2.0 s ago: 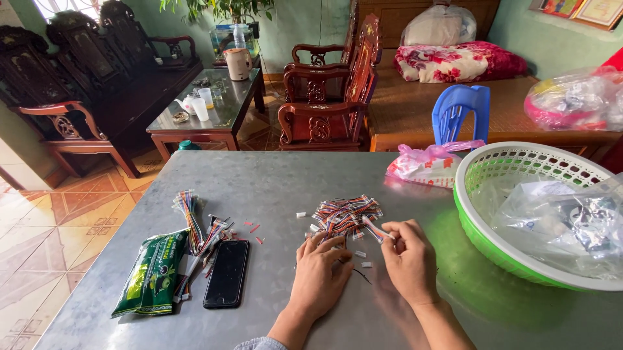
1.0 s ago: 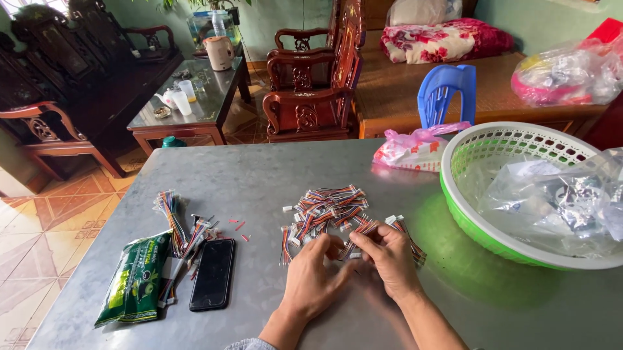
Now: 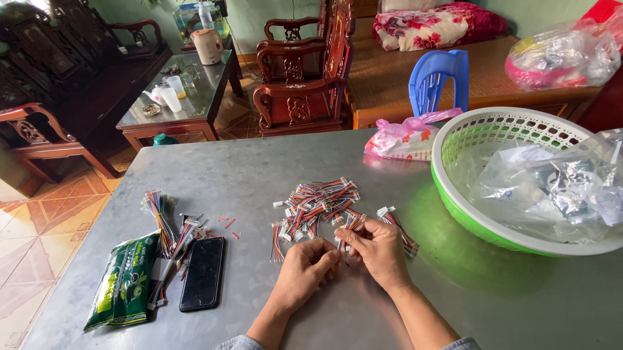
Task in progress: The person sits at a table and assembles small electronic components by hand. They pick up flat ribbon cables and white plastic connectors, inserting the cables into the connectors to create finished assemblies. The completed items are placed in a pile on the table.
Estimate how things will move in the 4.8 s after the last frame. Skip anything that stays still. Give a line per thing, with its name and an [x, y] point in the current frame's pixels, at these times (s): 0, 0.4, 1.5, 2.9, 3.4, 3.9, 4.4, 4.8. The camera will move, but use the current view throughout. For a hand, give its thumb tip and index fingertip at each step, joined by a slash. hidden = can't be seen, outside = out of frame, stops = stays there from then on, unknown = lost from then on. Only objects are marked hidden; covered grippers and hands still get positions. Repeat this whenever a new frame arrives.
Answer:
multicolored ribbon cable: [349, 231] [337, 224] [356, 221] [338, 234] [339, 237] [335, 237] [341, 233] [342, 233]
small white plastic connector: [339, 244] [339, 244] [339, 244] [323, 236] stops
left hand: [337, 254]/[337, 265] [332, 245]/[333, 257] [336, 250]/[334, 251] [322, 236]/[329, 228] [322, 239]/[328, 226] [322, 243]/[328, 231] [325, 237]/[329, 236] [325, 244]/[329, 231]
right hand: [337, 232]/[346, 242] [362, 212]/[360, 224] [348, 227]/[352, 231] [335, 245]/[337, 245] [330, 249]/[334, 246] [329, 246]/[331, 246] [332, 242]/[335, 242] [336, 246]/[339, 244]

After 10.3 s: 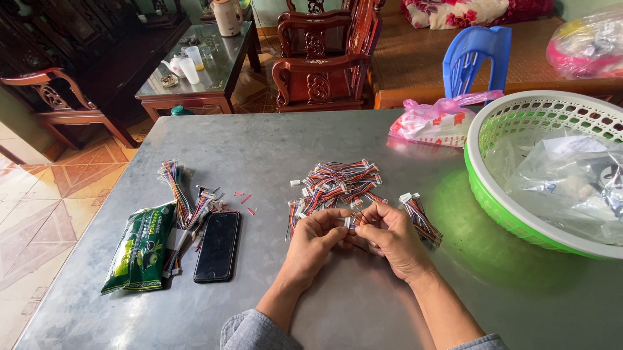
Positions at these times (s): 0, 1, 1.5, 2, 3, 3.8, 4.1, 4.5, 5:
left hand: [347, 231]/[352, 216] [347, 221]/[352, 222] [346, 229]/[353, 218] [345, 229]/[352, 217] [345, 224]/[351, 218] [344, 224]/[351, 214] [343, 224]/[350, 214] [342, 224]/[350, 217] [347, 219]/[347, 229]

